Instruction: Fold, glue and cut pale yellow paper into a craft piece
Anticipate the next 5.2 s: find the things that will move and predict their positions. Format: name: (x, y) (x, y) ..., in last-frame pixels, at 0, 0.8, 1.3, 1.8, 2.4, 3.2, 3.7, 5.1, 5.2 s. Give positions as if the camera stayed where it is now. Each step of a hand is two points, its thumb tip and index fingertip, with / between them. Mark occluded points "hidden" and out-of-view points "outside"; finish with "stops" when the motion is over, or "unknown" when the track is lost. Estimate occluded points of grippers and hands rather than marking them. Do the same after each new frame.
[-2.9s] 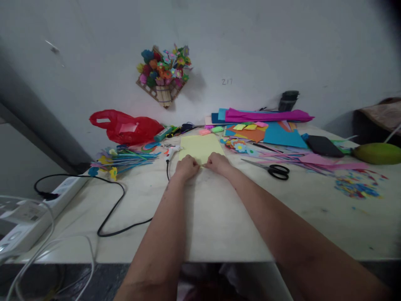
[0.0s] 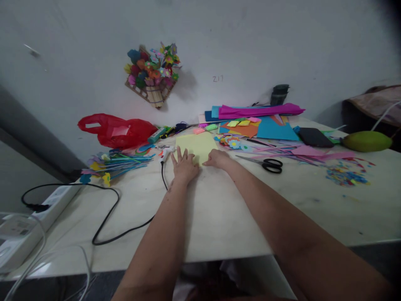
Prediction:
right hand: (204, 164)/(210, 163) (205, 164)/(207, 164) (205, 165)/(210, 164) (209, 164)/(213, 163) (212, 164)/(216, 164) (216, 163)/(219, 163) (218, 163)/(221, 163) (217, 161)/(224, 158) (217, 158)/(221, 156)

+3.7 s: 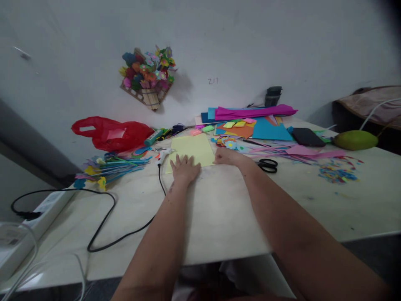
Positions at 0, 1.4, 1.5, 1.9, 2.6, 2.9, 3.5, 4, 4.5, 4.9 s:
right hand: (215, 164)/(219, 164) (214, 162)/(221, 159) (215, 159)/(218, 157) (205, 158)/(204, 159) (213, 165)/(213, 165) stops

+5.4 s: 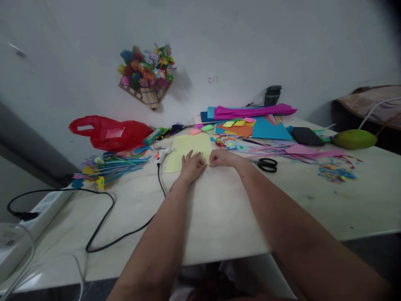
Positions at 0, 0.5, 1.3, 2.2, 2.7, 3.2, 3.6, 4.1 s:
right hand: (211, 166)/(212, 166) (212, 166)/(210, 166) (209, 165)/(211, 166) (212, 166)/(213, 165) (212, 166)/(215, 165) (211, 167)/(216, 164) (211, 165)/(213, 153) (211, 166)/(211, 149)

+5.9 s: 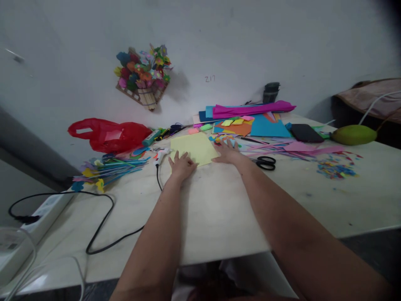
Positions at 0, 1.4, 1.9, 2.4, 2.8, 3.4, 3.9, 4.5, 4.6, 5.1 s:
left hand: (197, 164)/(193, 167) (186, 169)/(184, 168) (186, 170)/(183, 169) (184, 169)/(183, 170) (185, 168)/(183, 171) (186, 168)/(179, 156) (187, 167)/(180, 155) (186, 167)/(178, 159) stops
right hand: (213, 160)/(214, 146) (195, 167)/(195, 168) (195, 167)/(196, 168) (195, 166)/(195, 166) (195, 166)/(195, 165) (191, 166)/(196, 165) (190, 166)/(197, 164) (190, 166)/(196, 163) (192, 165)/(195, 160) (202, 161)/(200, 153)

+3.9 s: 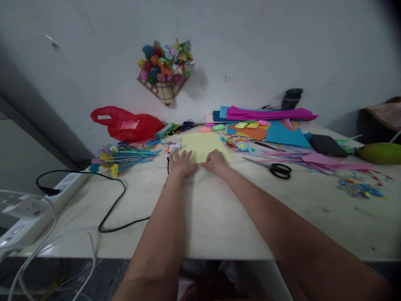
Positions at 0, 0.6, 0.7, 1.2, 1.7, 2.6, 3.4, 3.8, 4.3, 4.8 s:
left hand: (197, 164)/(191, 151) (196, 164)/(188, 155) (196, 164)/(188, 155) (195, 164)/(188, 155) (193, 162)/(187, 154) (186, 166)/(184, 166) (185, 166)/(183, 166) (186, 166)/(183, 164) (185, 166)/(180, 165) (182, 161)/(171, 150)
right hand: (200, 163)/(207, 162) (200, 163)/(206, 161) (202, 163)/(206, 158) (213, 160)/(211, 152) (198, 169)/(194, 162) (195, 174)/(192, 163) unknown

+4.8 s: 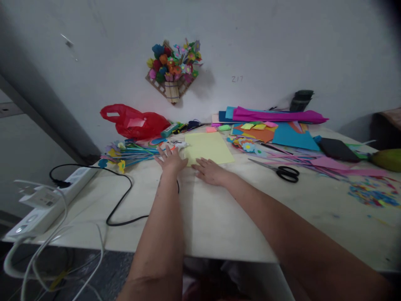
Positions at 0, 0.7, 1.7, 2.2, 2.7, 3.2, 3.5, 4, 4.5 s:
white corded glue gun: (179, 147) (179, 147) (179, 147) (179, 147) (179, 147) (179, 147) (179, 147) (179, 148) (194, 146)
left hand: (187, 159)/(176, 149) (180, 155)/(174, 148) (182, 155)/(182, 151) (191, 155)/(185, 151) (191, 158)/(187, 154) (190, 161)/(190, 156) (184, 156)/(177, 147) (178, 156)/(176, 150) unknown
right hand: (195, 173)/(192, 165) (191, 173)/(190, 166) (186, 175)/(186, 166) (188, 175)/(188, 164) (187, 175)/(187, 168) (202, 165)/(202, 158) (204, 165)/(204, 158) (212, 164)/(212, 163) (210, 165)/(210, 166)

